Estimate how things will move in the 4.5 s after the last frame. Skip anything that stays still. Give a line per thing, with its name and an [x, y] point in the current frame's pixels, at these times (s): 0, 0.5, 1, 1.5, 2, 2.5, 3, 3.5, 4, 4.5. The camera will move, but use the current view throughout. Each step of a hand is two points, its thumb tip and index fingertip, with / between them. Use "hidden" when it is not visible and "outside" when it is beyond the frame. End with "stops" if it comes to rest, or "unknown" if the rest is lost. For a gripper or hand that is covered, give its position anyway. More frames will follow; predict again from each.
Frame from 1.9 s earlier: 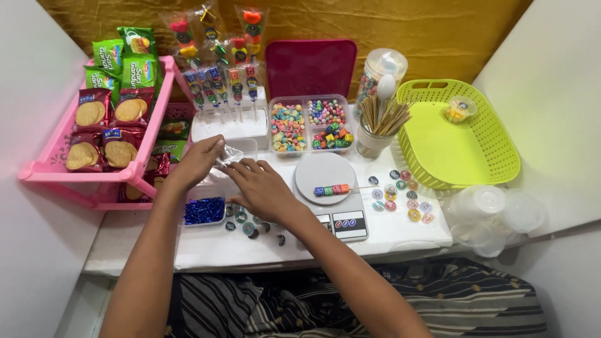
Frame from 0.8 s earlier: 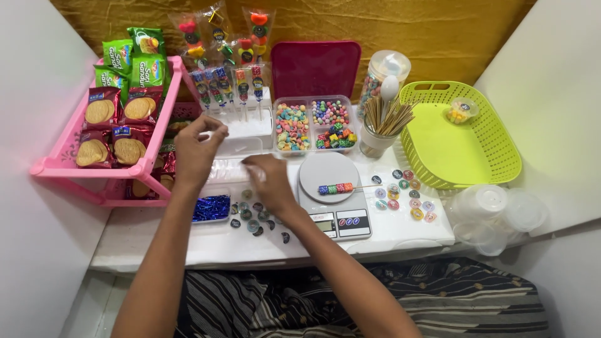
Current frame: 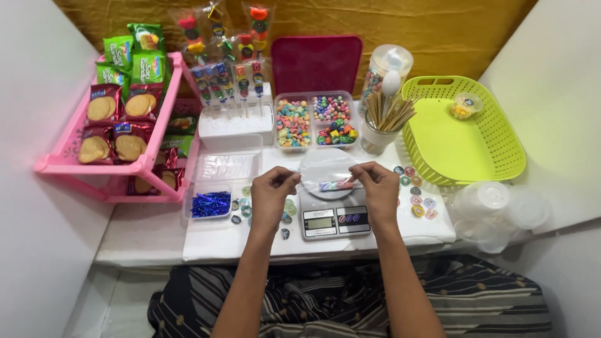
left hand: [298, 179]/[297, 176] [301, 181]/[299, 171] [288, 171]/[290, 178] [300, 175]/[299, 178] [323, 188]/[318, 160] [319, 179]/[323, 178] [330, 204]/[327, 161] [314, 195]/[322, 169] [315, 181]/[322, 172] [299, 180]/[307, 174]
right hand: [350, 167]/[348, 170] [344, 173]/[345, 180] [347, 173]/[344, 172] [330, 194]/[328, 173] [333, 189]/[327, 180] [328, 194]/[323, 189] [327, 192]/[322, 189] [325, 195]/[319, 187] [326, 195]/[322, 193] [366, 185]/[364, 177]

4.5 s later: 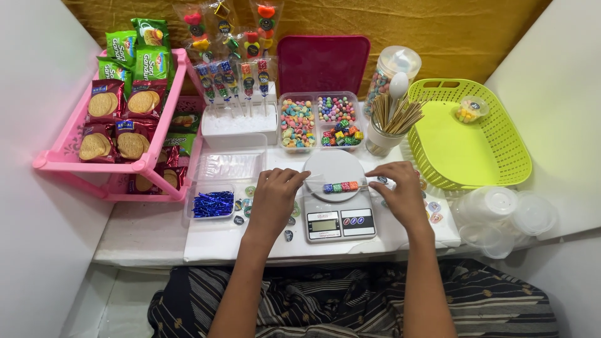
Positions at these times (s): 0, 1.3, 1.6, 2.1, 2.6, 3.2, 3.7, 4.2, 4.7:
skewer of colorful cube beads: [341, 187] [335, 188] [328, 189] [338, 182] [335, 182] [326, 187] stops
small clear plastic bag: [319, 184] [329, 188] [333, 190] [334, 183] [333, 183] [332, 187] [334, 187] [334, 188] [340, 190]
left hand: [301, 180]/[309, 174] [306, 188]/[317, 178] [320, 186]/[333, 175] [302, 188]/[297, 169] [301, 191]/[303, 177] [305, 193]/[304, 180] [310, 197]/[307, 181] [315, 199]/[311, 175] [336, 204]/[344, 185]
right hand: [369, 185]/[367, 178] [366, 184]/[364, 183] [357, 187]/[354, 186] [370, 183]/[368, 181] [372, 188]/[370, 182] [371, 193]/[370, 183] [369, 195]/[367, 187] [377, 195]/[375, 182] [347, 207]/[345, 193]

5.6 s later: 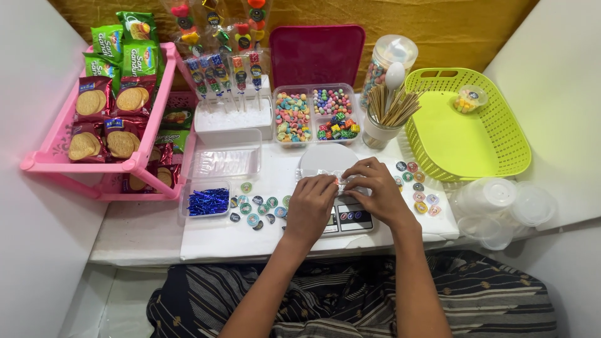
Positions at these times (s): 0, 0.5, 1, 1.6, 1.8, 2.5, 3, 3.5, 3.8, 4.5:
skewer of colorful cube beads: [328, 185] hidden hidden hidden hidden hidden hidden [328, 181] [335, 156] [301, 163]
small clear plastic bag: [329, 179] [325, 177] [333, 182] [336, 185] hidden hidden hidden [327, 181] [333, 155] [300, 162]
left hand: [336, 189]/[339, 184] [336, 190]/[339, 186] [338, 190]/[340, 184] [339, 188]/[341, 184] [339, 188]/[341, 183] [338, 187]/[336, 186] [339, 186]/[338, 188] [329, 181]/[325, 169] [333, 181]/[326, 173] [323, 175]/[323, 178]
right hand: [343, 193]/[346, 193] [343, 175]/[338, 163] [343, 182]/[340, 179] [348, 190]/[344, 184] [345, 190]/[342, 184] [348, 191]/[342, 186] [345, 193]/[340, 188] [346, 189]/[345, 185] [351, 169]/[353, 170] [321, 182]/[322, 181]

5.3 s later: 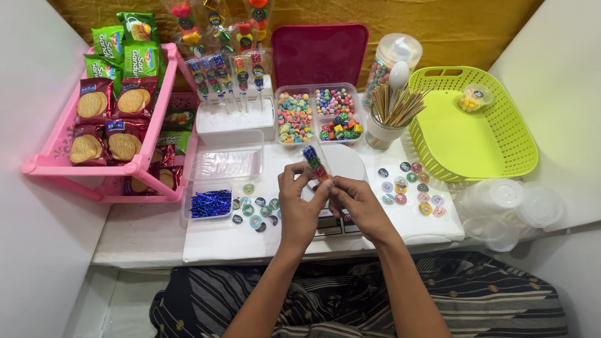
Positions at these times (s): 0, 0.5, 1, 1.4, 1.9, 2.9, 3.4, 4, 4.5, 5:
skewer of colorful cube beads: [316, 163] [332, 153] [327, 155] [337, 153] [316, 176] [313, 194] [318, 191] [334, 166] stops
small clear plastic bag: [315, 161] [331, 150] [327, 153] [337, 152] [316, 173] [313, 193] [317, 189] [333, 165] stops
left hand: [331, 180]/[327, 179] [333, 181]/[328, 177] [327, 182]/[325, 181] [327, 178]/[322, 162] [311, 180]/[312, 183] [317, 200]/[324, 196] [291, 191]/[314, 182] [230, 180]/[239, 173] [210, 205]/[214, 195] [207, 200]/[211, 196]
right hand: [330, 186]/[320, 196] [334, 177]/[332, 187] [331, 181]/[314, 184] [335, 179]/[331, 193] [329, 196]/[334, 211] [329, 210]/[336, 225] [336, 205]/[342, 222] [347, 189]/[347, 203] stops

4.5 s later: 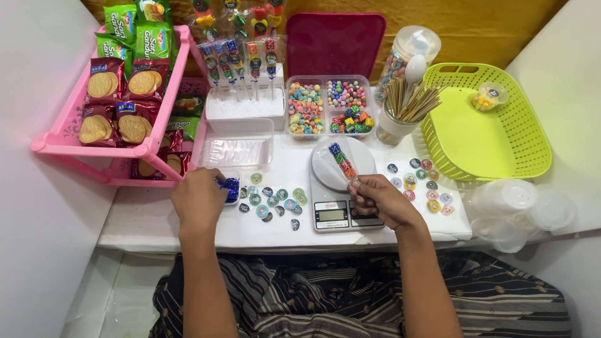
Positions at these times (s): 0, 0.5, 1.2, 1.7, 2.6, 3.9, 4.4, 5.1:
skewer of colorful cube beads: [342, 161] [343, 162] [343, 161] [342, 161] [345, 157] [325, 182] [330, 181] [311, 165]
small clear plastic bag: [341, 159] [342, 160] [342, 159] [341, 159] [344, 155] [322, 178] [328, 177] [309, 163]
blue metallic twist tie: hidden hidden hidden hidden hidden hidden [325, 204] [331, 186]
left hand: [218, 193]/[222, 183] [215, 188]/[219, 184] [215, 192]/[216, 188] [210, 189]/[214, 187] [218, 171]/[225, 164] [340, 195]/[341, 191] [344, 212]/[347, 196] [329, 186]/[329, 183]
right hand: [355, 184]/[355, 196] [355, 183]/[355, 196] [354, 183]/[355, 196] [354, 184]/[355, 197] [354, 179]/[351, 192] [339, 198]/[319, 187] [345, 197]/[329, 193] [336, 184]/[339, 174]

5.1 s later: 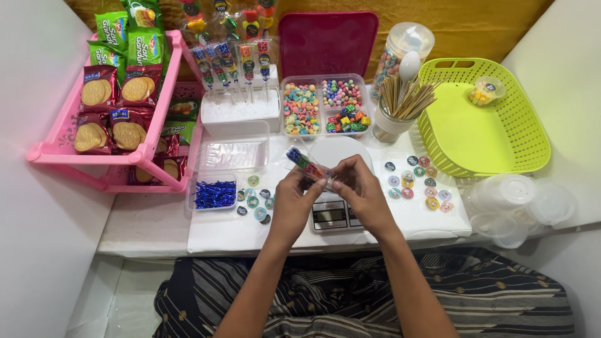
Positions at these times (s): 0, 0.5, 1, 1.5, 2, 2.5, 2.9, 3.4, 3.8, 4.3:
skewer of colorful cube beads: [306, 164] [306, 161] [314, 160] [322, 155] [309, 197] [309, 231] [317, 169] [318, 164] [314, 188] [309, 222]
small clear plastic bag: [304, 162] [304, 159] [313, 158] [320, 153] [309, 197] [305, 235] [315, 167] [317, 161] [312, 188] [305, 225]
blue metallic twist tie: [327, 185] [327, 179] [332, 183] [331, 176] [323, 196] [330, 218] [340, 181] [338, 176] [335, 187] [332, 202]
left hand: [325, 184]/[325, 181] [329, 181]/[328, 166] [332, 185]/[326, 169] [325, 188]/[326, 183] [316, 186]/[323, 186] [322, 217]/[318, 216] [339, 188]/[340, 188] [333, 186]/[334, 185] [331, 180]/[326, 184] [335, 212]/[326, 214]
right hand: [331, 183]/[335, 172] [329, 179]/[329, 167] [335, 177]/[335, 169] [343, 172]/[340, 171] [330, 199]/[326, 198] [338, 221]/[336, 221] [345, 180]/[341, 177] [346, 170]/[339, 175] [339, 182]/[333, 189] [339, 206]/[333, 210]

